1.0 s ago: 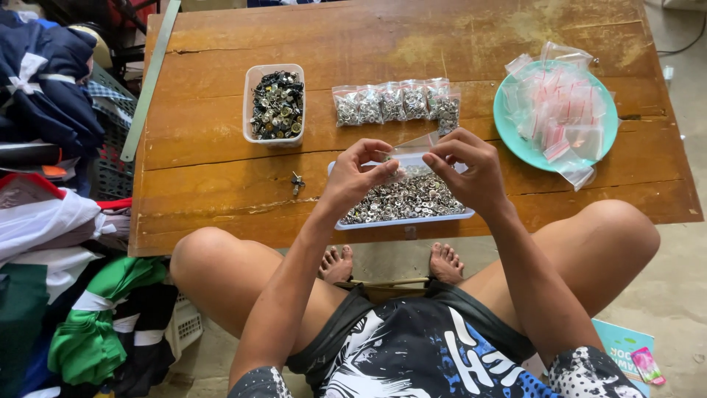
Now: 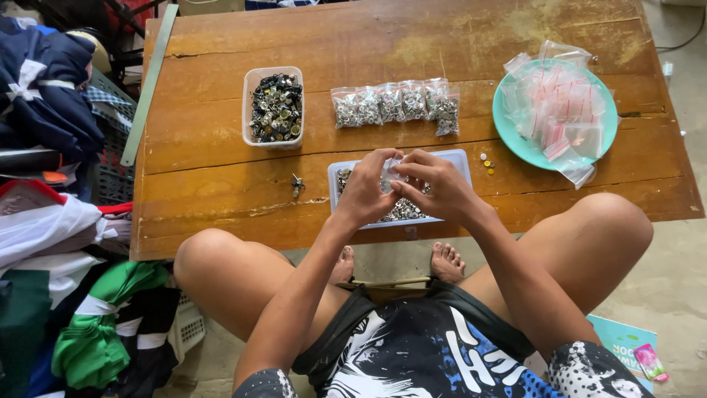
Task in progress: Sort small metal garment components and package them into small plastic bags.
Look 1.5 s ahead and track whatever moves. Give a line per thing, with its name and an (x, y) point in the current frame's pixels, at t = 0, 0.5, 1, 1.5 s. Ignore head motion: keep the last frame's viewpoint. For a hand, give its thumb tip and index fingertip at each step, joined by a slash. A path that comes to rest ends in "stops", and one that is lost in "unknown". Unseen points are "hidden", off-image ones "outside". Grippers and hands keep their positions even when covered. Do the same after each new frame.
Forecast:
right hand: (395, 183)/(392, 177) (398, 184)/(397, 175) (418, 148)/(407, 137) (393, 198)/(390, 182)

